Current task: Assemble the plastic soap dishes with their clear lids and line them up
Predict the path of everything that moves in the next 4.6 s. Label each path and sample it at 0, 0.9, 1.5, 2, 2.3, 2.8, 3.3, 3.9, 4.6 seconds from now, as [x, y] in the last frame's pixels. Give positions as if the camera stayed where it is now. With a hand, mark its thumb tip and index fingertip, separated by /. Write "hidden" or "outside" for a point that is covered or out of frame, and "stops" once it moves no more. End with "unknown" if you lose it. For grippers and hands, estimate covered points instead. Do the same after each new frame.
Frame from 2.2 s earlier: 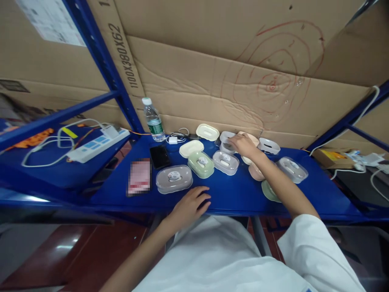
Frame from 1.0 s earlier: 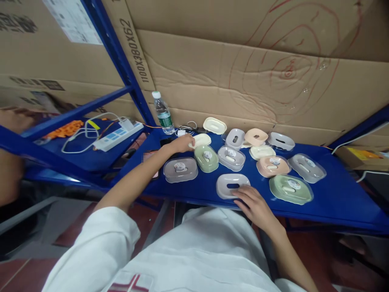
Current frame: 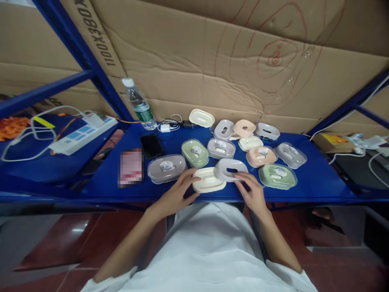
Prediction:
gray slotted soap dish: [230, 170] [211, 177] stops
clear lid with sticker: hidden hidden hidden [243, 135] [242, 134] [247, 128] [240, 152] [209, 175] [209, 175]
peach slotted soap dish: [244, 128] [244, 128] [244, 128] [242, 126] [243, 124] [237, 117] [238, 131] stops
left hand: [197, 190]/[201, 180] [198, 191]/[202, 183] [198, 190]/[202, 183] [198, 190]/[202, 182] [198, 190]/[202, 182] [198, 190]/[202, 182] [199, 193]/[202, 183] [200, 192]/[199, 173] [199, 190]/[199, 170]
right hand: [238, 181]/[234, 176] [218, 192]/[210, 187] [244, 144]/[247, 144] [247, 142]/[250, 139] [244, 141]/[247, 132] [248, 137]/[245, 128] [240, 157]/[233, 149] [218, 193]/[216, 169] [220, 189]/[216, 172]

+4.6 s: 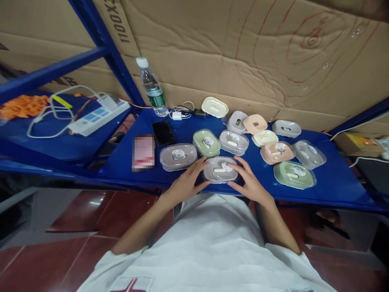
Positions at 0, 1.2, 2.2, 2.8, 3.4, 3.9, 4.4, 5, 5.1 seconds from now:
gray slotted soap dish: [220, 170] [219, 171] [329, 181] [329, 175] stops
clear lid with sticker: [221, 168] [219, 169] [330, 179] [330, 174] stops
peach slotted soap dish: [255, 124] [255, 124] [255, 124] [255, 124] [252, 126] [246, 170] [247, 169] [247, 163] [242, 165]
cream soap dish base: [215, 107] [215, 107] [215, 107] [215, 107] [215, 107] [218, 108] [226, 119] [222, 181] [224, 182]
left hand: [209, 182]/[210, 161] [208, 183]/[212, 169] [208, 180]/[212, 172] [208, 181]/[211, 176] [205, 183]/[212, 176] [208, 111]/[212, 96] [208, 125]/[211, 123] [206, 187]/[210, 178] [210, 191]/[213, 180]
right hand: [230, 182]/[228, 165] [226, 185]/[222, 168] [318, 185]/[341, 179] [263, 140]/[264, 129] [244, 138]/[248, 126] [232, 180]/[235, 165] [242, 179]/[241, 168] [252, 175]/[249, 169] [253, 175]/[249, 171]

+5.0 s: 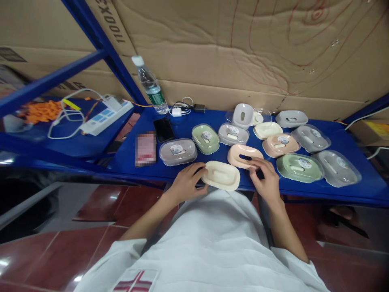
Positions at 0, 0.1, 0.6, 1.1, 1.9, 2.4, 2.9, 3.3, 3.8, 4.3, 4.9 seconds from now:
peach slotted soap dish: [245, 157] [240, 158] [240, 157] [222, 165] [222, 166] [221, 166] [223, 166] [222, 165] [223, 165] [221, 167] [193, 112]
clear lid with sticker: [260, 117] [260, 117] [260, 117] [260, 117] [261, 118] [267, 116] [226, 161] [222, 162] [223, 163] [221, 165] [193, 109]
left hand: [205, 181]/[209, 173] [209, 185]/[211, 174] [212, 180]/[213, 165] [211, 178]/[215, 165] [212, 177]/[215, 166] [212, 179]/[214, 159] [213, 179]/[215, 159] [213, 178]/[214, 158] [213, 178]/[214, 158] [213, 180]/[214, 160] [190, 121]/[184, 105]
right hand: [251, 169]/[248, 163] [251, 168]/[248, 164] [249, 170]/[247, 162] [230, 180]/[226, 171] [260, 131]/[259, 126] [281, 127]/[280, 117] [247, 157]/[244, 148] [232, 177]/[228, 161] [232, 179]/[228, 163] [231, 181]/[228, 163] [232, 175]/[227, 165]

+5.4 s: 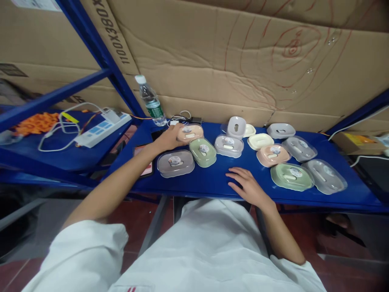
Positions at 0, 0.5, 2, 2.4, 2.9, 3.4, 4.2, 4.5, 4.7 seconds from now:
gray slotted soap dish: [236, 127] [236, 127] [234, 123] [237, 122] [232, 163] [220, 175] stops
cream soap dish base: [260, 141] [257, 141] [221, 177] [220, 179] [218, 178] hidden hidden hidden hidden
left hand: [188, 144]/[185, 127] [211, 191]/[218, 181] [215, 194]/[213, 185] [214, 190]/[213, 180] [211, 189]/[211, 171] [212, 190]/[215, 182] [212, 190]/[215, 185] [211, 190]/[215, 182] [211, 189]/[215, 179]
right hand: [230, 184]/[225, 176] [252, 146]/[255, 143] [224, 130]/[234, 130] [240, 126]/[242, 128] [244, 183]/[238, 172] [228, 194]/[223, 185] [241, 145]/[237, 141] [228, 133]/[232, 127] [232, 137]/[235, 126]

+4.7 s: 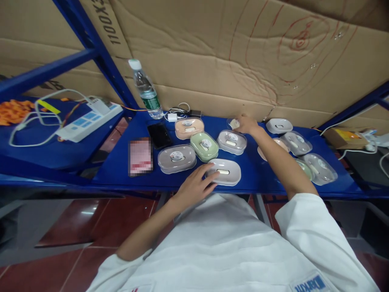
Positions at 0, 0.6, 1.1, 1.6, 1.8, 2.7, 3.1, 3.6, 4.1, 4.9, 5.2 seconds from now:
gray slotted soap dish: [223, 172] [225, 171] [224, 172] [224, 172] [232, 165] [214, 124] [217, 124] stops
clear lid with sticker: [234, 123] [242, 137] [224, 169] [225, 169] [233, 162] [215, 121] stops
gray slotted soap dish: [279, 126] [279, 126] [279, 126] [279, 126] [279, 126] [279, 126] [279, 126] [279, 126] [279, 126] [262, 126] [222, 177]
cream soap dish base: [245, 126] [245, 126] [245, 126] [245, 126] [245, 126] [245, 126] [239, 126] [250, 135] [227, 171] [226, 171] [231, 166]
left hand: [215, 184]/[220, 174] [216, 184]/[218, 168] [215, 183]/[217, 169] [214, 182]/[217, 169] [212, 181]/[214, 167] [213, 184]/[217, 179] [214, 185]/[217, 179] [215, 186]/[219, 169] [218, 189]/[220, 181] [215, 184]/[219, 168] [209, 180]/[212, 163]
right hand: [233, 132]/[236, 120] [247, 143]/[245, 133] [230, 186]/[226, 176] [229, 187]/[227, 176] [240, 179]/[238, 169] [219, 130]/[216, 120] [238, 128]/[236, 125] [246, 151]/[241, 146] [258, 137]/[256, 130] [267, 137]/[266, 128] [241, 191]/[235, 183]

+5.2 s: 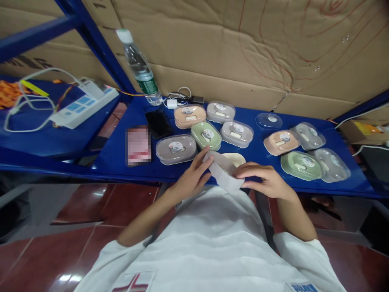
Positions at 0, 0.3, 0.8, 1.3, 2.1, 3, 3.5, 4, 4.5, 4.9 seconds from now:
gray slotted soap dish: [224, 171] [231, 177] [232, 160] [229, 160] [234, 159] [226, 161] [226, 163] stops
clear lid with sticker: [269, 121] [269, 121] [269, 121] [269, 121] [269, 121] [269, 121] [265, 120] [262, 119] [235, 157] [226, 161]
left hand: [209, 173]/[213, 156] [208, 173]/[215, 160] [213, 172]/[221, 163] [219, 180]/[221, 169] [215, 176]/[221, 162] [215, 173]/[218, 165] [215, 175]/[217, 171] [215, 175]/[217, 171] [217, 177]/[218, 159] [216, 175]/[219, 159]
right hand: [243, 187]/[237, 179] [253, 184]/[247, 178] [253, 172]/[248, 155] [240, 173]/[237, 165] [245, 174]/[241, 165] [231, 179]/[228, 171] unknown

